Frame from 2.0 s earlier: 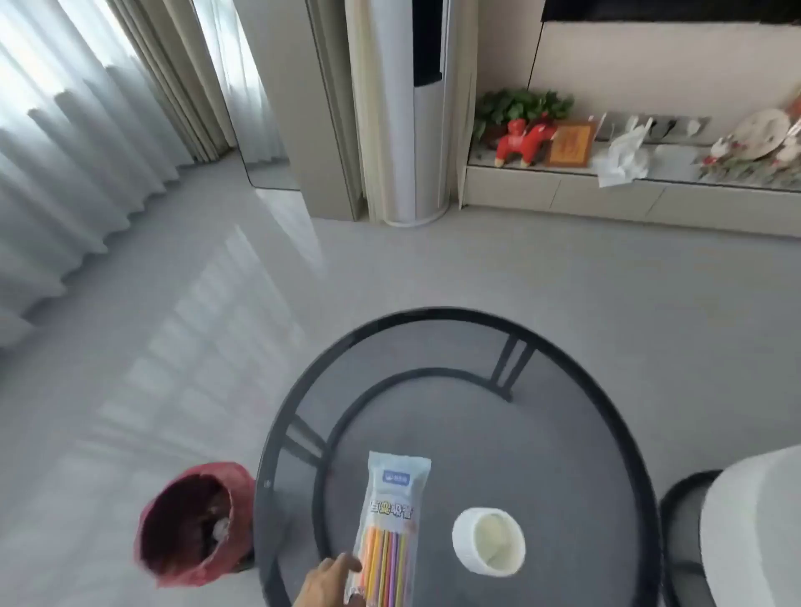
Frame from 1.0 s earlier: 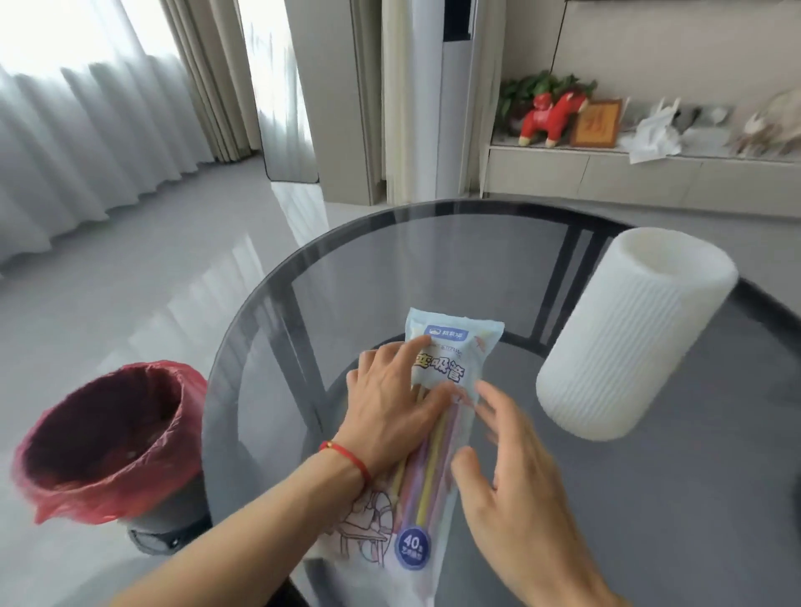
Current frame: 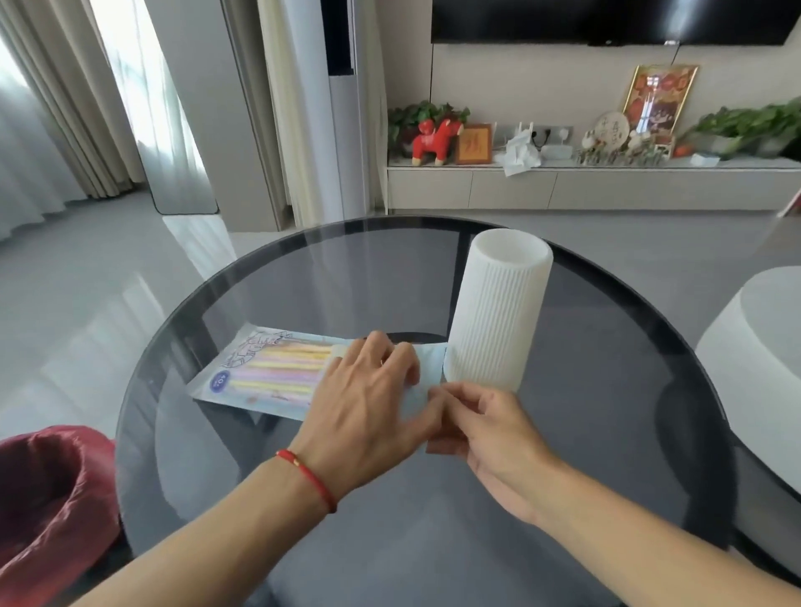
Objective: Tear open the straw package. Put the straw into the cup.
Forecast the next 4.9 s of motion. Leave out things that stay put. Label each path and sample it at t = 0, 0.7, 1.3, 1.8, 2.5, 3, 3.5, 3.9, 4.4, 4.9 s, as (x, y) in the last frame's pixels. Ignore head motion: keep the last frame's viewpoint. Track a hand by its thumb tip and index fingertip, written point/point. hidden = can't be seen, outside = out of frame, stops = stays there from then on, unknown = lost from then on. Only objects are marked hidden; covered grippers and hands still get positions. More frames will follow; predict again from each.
light blue plastic straw package: (315, 373) (299, 369) (299, 375) (310, 391) (309, 389) (298, 384) (274, 383) (260, 399) (248, 410) (249, 423)
bunch of orange, red and green straws: hidden hidden hidden hidden hidden hidden (402, 370) (432, 395) (499, 368) (623, 299)
left hand: (441, 395)/(411, 382) (405, 400)/(375, 377) (402, 397)/(371, 393) (391, 385)/(369, 400) (385, 455)/(398, 334) (373, 423)/(375, 350) (354, 412)/(357, 357) (407, 456)/(408, 366) (426, 404)/(400, 409) (430, 447)/(423, 427)
right hand: (431, 392)/(416, 407) (401, 392)/(387, 398) (396, 393)/(377, 406) (410, 423)/(434, 448) (433, 361)/(434, 368) (404, 385)/(392, 375) (443, 358)/(441, 350) (480, 387)/(480, 380) (546, 353)/(492, 335) (567, 299)/(585, 352)

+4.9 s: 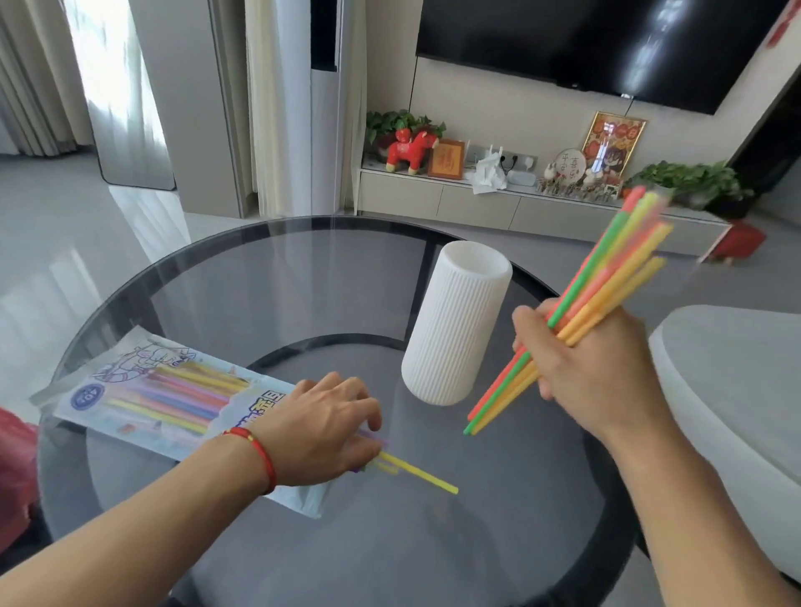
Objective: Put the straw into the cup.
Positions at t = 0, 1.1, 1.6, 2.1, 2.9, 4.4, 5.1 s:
light blue plastic straw package: (200, 411) (194, 407) (194, 407) (194, 407) (224, 401) (173, 424) (170, 427)
bunch of orange, red and green straws: (569, 315) (640, 169) (605, 164) (474, 243) stops
bunch of yellow, lilac and pink straws: hidden hidden hidden hidden (387, 411) (541, 356) (646, 284)
left hand: (383, 443)/(377, 424) (384, 422)/(386, 401) (385, 423)/(390, 396) (308, 527)/(372, 381) (370, 461)/(387, 339) (360, 425)/(359, 408) (359, 420)/(359, 403)
right hand: (522, 311)/(533, 361) (577, 174)/(553, 201) (526, 187)/(512, 215) (605, 211)/(578, 233) (389, 382)/(386, 404) (477, 340)/(488, 387) (616, 231)/(556, 280)

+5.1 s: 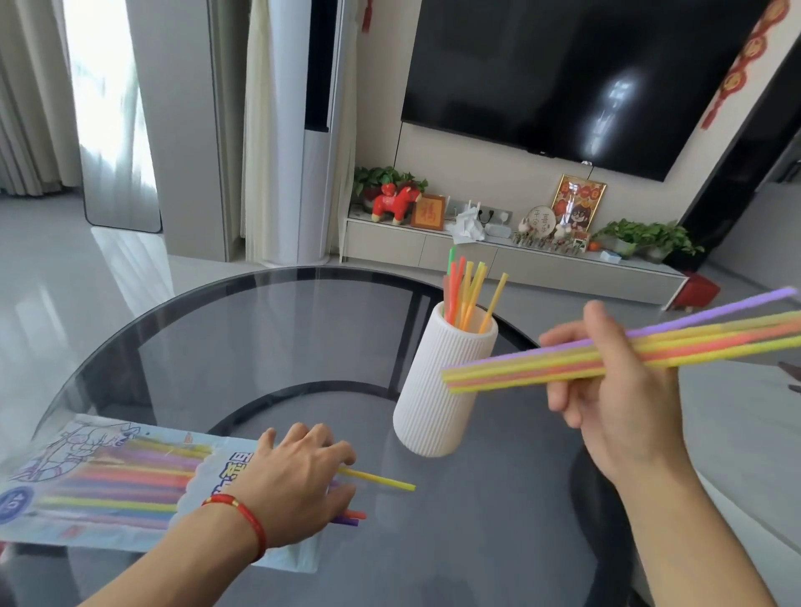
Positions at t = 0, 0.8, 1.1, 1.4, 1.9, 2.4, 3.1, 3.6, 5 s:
light blue plastic straw package: (163, 491) (163, 491) (155, 481) (172, 463) (187, 440) (162, 468) (116, 491) (101, 498) (101, 498)
bunch of yellow, lilac and pink straws: (619, 352) (472, 306) hidden hidden hidden hidden hidden hidden hidden
bunch of purple, green, pink and yellow straws: hidden hidden hidden hidden hidden (362, 454) (416, 443) (465, 430) (488, 408)
left hand: (354, 478)/(352, 459) (362, 531)/(359, 424) (277, 574)/(333, 432) (299, 531)/(334, 437) (294, 507)/(348, 408) (376, 511)/(364, 410) (376, 500)/(345, 471) (393, 486)/(368, 476) (363, 491)/(376, 489)
right hand: (591, 304)/(542, 346) (509, 250)/(510, 243) (460, 405)/(456, 428) (408, 448)/(402, 483) (353, 454)/(357, 464) (417, 441)/(412, 436) (496, 409)/(485, 406) (399, 427)/(394, 452) (433, 441)/(445, 467)

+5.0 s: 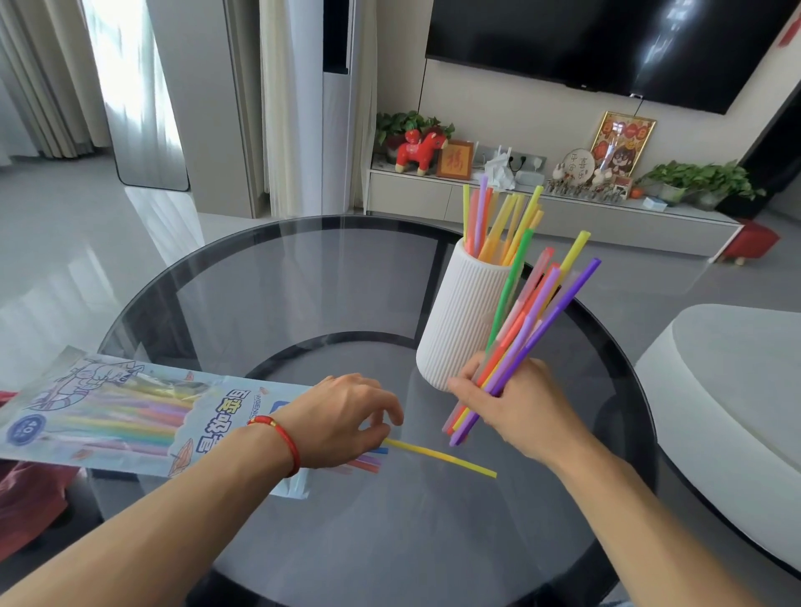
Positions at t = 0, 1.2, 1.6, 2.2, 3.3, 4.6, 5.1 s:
light blue plastic straw package: (153, 418) (153, 418) (153, 418) (153, 418) (153, 418) (238, 362) (206, 390)
bunch of purple, green, pink and yellow straws: (513, 344) (583, 335) (677, 179) (507, 221) (498, 236) stops
left hand: (389, 420)/(402, 420) (389, 406)/(407, 399) (386, 386)/(406, 378) (383, 383)/(403, 370) (350, 491)/(369, 365) (339, 452)/(370, 344) (331, 456)/(362, 343)
right hand: (457, 375)/(469, 400) (509, 337)/(494, 351) (585, 185)/(560, 197) (509, 173)/(550, 150) (509, 143)/(493, 175) (394, 401)/(390, 419) (430, 400)/(415, 407)

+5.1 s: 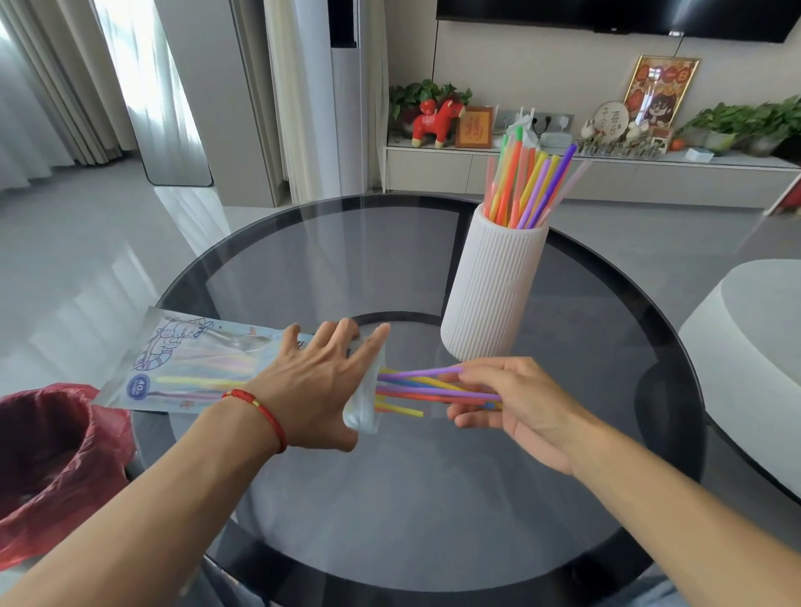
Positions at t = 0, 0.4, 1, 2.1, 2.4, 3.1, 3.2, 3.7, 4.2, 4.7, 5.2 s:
light blue plastic straw package: (238, 373) (260, 384) (215, 394) (206, 402) (206, 402) (206, 402) (206, 402) (206, 402) (206, 402) (227, 402) (257, 323)
bunch of purple, blue, red and yellow straws: (413, 386) (417, 392) (485, 355) (516, 316) (597, 274) (569, 144) (549, 169) (548, 183) (537, 192) (520, 200) hidden
left hand: (360, 431)/(384, 320) (396, 440)/(417, 329) (406, 383)/(396, 382) (409, 401)/(421, 373) (405, 365)/(421, 348) (404, 348)/(428, 329) (402, 346)/(426, 327) (397, 346)/(425, 323) (378, 438)/(374, 334) (364, 462)/(375, 356) (362, 422)/(415, 326)
right hand: (457, 374)/(441, 382) (429, 386)/(426, 383) (565, 326)/(514, 333) (466, 335)/(477, 364) (520, 281)/(513, 293) (524, 131)/(536, 156) (534, 101)/(550, 113) (614, 4)/outside (508, 143)/(493, 155) (421, 383)/(416, 399) (416, 367)/(393, 395)

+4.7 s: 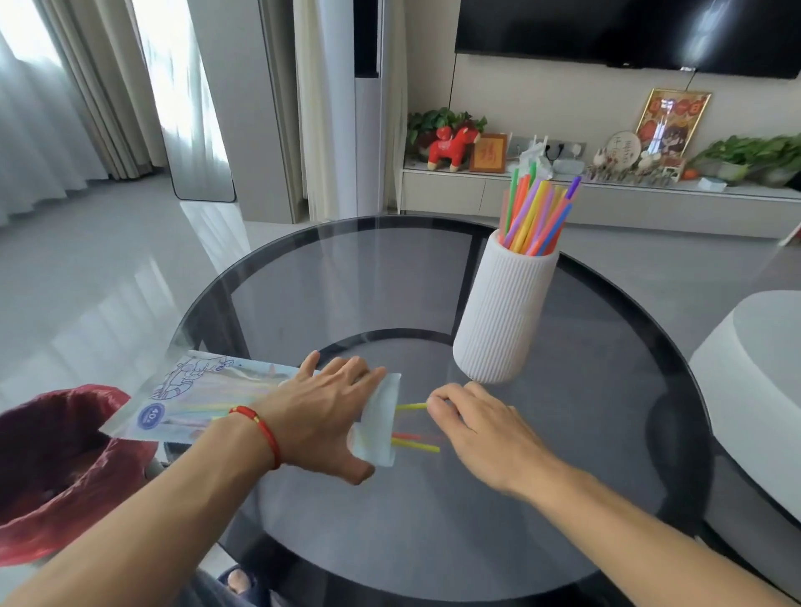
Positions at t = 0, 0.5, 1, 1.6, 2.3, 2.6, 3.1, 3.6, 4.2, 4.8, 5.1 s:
light blue plastic straw package: (253, 407) (284, 334) (272, 398) (254, 412) (244, 417) stops
bunch of mostly yellow and lilac straws: hidden (435, 427) (430, 382) (494, 352) (616, 279) (559, 327) (705, 205) (585, 157) (548, 186) (525, 213) (516, 238)
left hand: (378, 471)/(390, 370) (376, 433)/(430, 343) (391, 438)/(397, 327) (426, 379)/(410, 374) (415, 404)/(404, 392) (417, 411)/(404, 400) (428, 406)/(422, 386) (426, 392)/(428, 381) (426, 390)/(429, 374) (424, 390)/(428, 371) (430, 401)/(429, 368)
right hand: (434, 397)/(428, 414) (429, 382)/(406, 408) (465, 369)/(462, 374) (561, 318)/(525, 332) (568, 270)/(565, 293) (520, 332)/(531, 364) (675, 178)/(647, 196) (532, 176)/(555, 208) (555, 87)/outside (523, 106)/(532, 38) (510, 175)/(506, 180)

